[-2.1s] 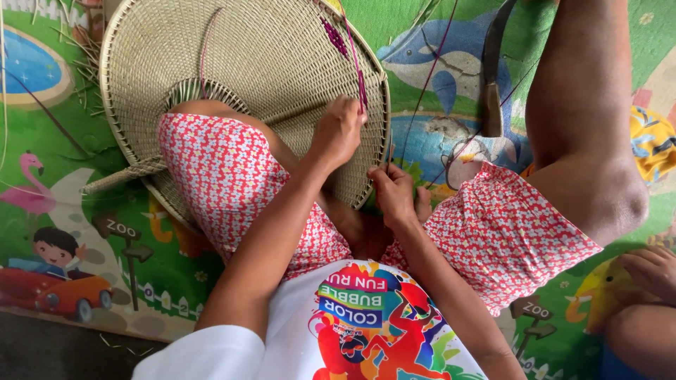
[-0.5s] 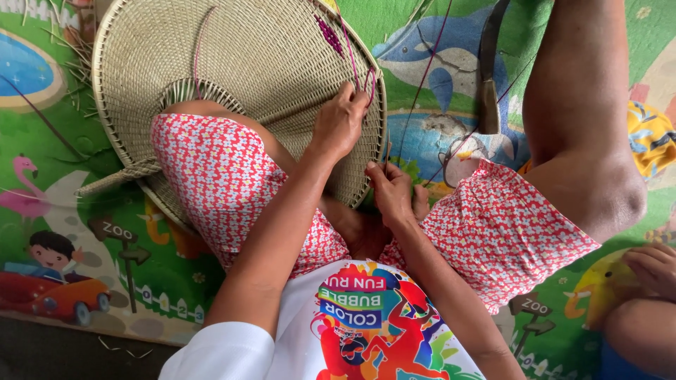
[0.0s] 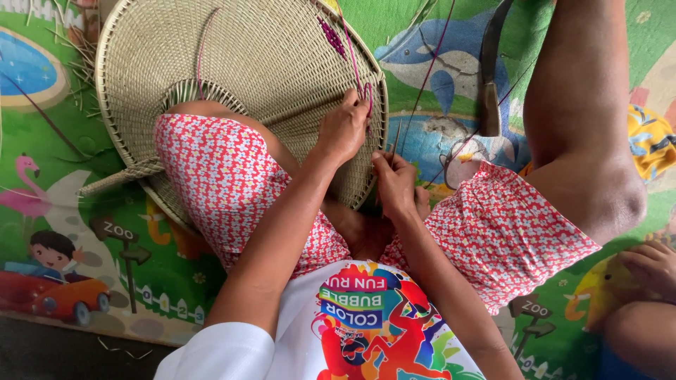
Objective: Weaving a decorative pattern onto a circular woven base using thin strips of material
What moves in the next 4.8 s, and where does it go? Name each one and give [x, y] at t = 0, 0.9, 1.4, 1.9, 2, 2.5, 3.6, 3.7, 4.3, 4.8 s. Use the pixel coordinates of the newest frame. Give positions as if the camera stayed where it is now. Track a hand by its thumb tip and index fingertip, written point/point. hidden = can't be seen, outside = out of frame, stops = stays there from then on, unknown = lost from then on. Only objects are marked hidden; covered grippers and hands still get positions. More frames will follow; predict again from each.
thin magenta weaving strip: [360, 84] [365, 95] [372, 123] [361, 75] [358, 72] [355, 72] [355, 85] [355, 84] [354, 88] [355, 91]
pointed wooden pick: [395, 146] [411, 190] [430, 191] [396, 161] [357, 161] [355, 151] [471, 131] [471, 131] [470, 130] [465, 130]
left hand: [366, 113]/[363, 114] [360, 118]/[364, 108] [387, 143]/[386, 155] [373, 82]/[382, 84] [363, 79]/[368, 78] [364, 88]/[363, 87] [359, 115]/[353, 116] [359, 115]/[353, 116] [358, 119]/[354, 120] [360, 121]/[354, 121]
right hand: [378, 154]/[374, 160] [385, 211]/[405, 194] [387, 203]/[385, 211] [381, 183]/[381, 180] [365, 175]/[367, 148] [374, 163]/[368, 129] [450, 144]/[440, 141] [450, 144]/[439, 140] [448, 144]/[438, 142] [443, 144]/[433, 142]

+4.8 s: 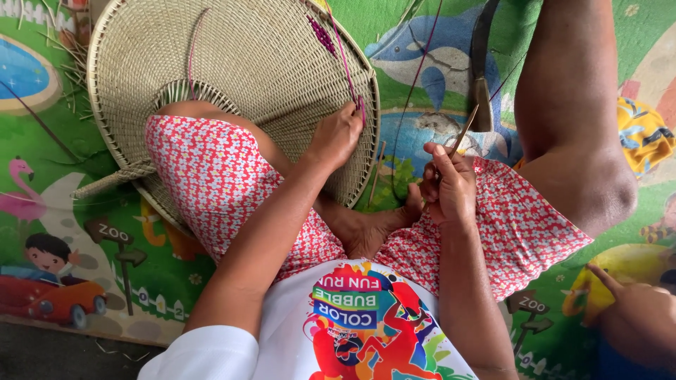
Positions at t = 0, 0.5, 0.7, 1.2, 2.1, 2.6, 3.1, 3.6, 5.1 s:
pointed wooden pick: [463, 134] [462, 133] [462, 132] [462, 132] [461, 130] [382, 156] [390, 150] [396, 140] [406, 175]
left hand: [359, 123]/[353, 123] [360, 133]/[357, 132] [358, 126]/[353, 126] [357, 114]/[355, 113] [357, 117]/[357, 118] [357, 120]/[357, 121] [356, 122]/[356, 118] [366, 130]/[360, 127] [380, 114]/[382, 115]
right hand: [441, 148]/[431, 145] [440, 148]/[430, 145] [440, 148]/[430, 145] [441, 148]/[431, 145] [448, 145]/[431, 144] [389, 173]/[379, 150] [399, 168]/[392, 151] [379, 154]/[377, 159] [410, 192]/[389, 192]

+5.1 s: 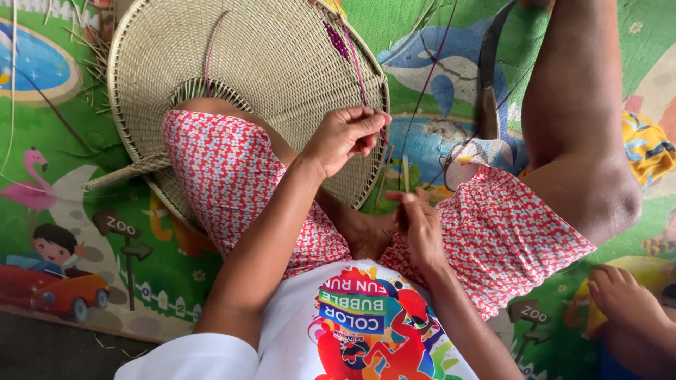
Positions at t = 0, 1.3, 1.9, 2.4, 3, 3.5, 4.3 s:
thin magenta weaving strip: [365, 100] [367, 107] [366, 111] [365, 113] [364, 111] [364, 111] [367, 129]
pointed wooden pick: [407, 179] [379, 174] [378, 167] [377, 167] [396, 165] [397, 165] [408, 160]
left hand: [382, 119]/[384, 120] [375, 138]/[370, 137] [369, 135]/[366, 139] [366, 135]/[367, 140] [367, 139]/[363, 136] [369, 131]/[368, 134] [365, 162]/[358, 163]
right hand: [411, 196]/[390, 196] [381, 201]/[378, 170] [379, 197]/[375, 168] [378, 199]/[377, 172] [398, 187]/[398, 163] [401, 187]/[401, 161] [394, 175]/[391, 171]

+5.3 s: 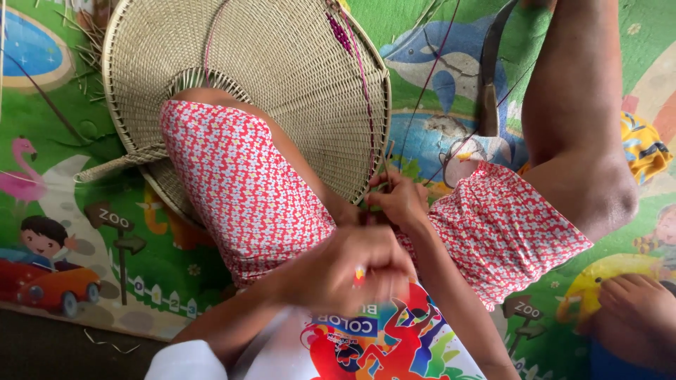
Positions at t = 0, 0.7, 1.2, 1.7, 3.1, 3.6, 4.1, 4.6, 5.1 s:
round woven straw fan: [246, 80] [246, 80] [244, 93] [238, 52] [319, 23] stops
thin magenta weaving strip: [372, 148] [366, 133] [366, 133] [366, 133] [332, 125] [223, 171] [153, 195] [251, 164] [253, 166]
pointed wooden pick: [384, 167] [428, 52] [404, 37] [437, 29] [342, 168] [343, 173] [341, 181] [351, 193] [352, 190]
left hand: [390, 298]/[397, 293] [215, 204]/[218, 172] [192, 214]/[195, 221] [155, 171]/[153, 171] [288, 138]/[288, 138] [107, 224]/[102, 205] [76, 189]/[71, 152] [320, 133]/[301, 132] [312, 133]/[306, 133]
right hand: [370, 199]/[372, 187] [410, 82]/[407, 82] [394, 66]/[389, 62] [416, 57]/[415, 56] [328, 164]/[325, 132] [330, 165]/[329, 133] [322, 169]/[324, 138] [343, 183]/[345, 152] [343, 181]/[344, 150]

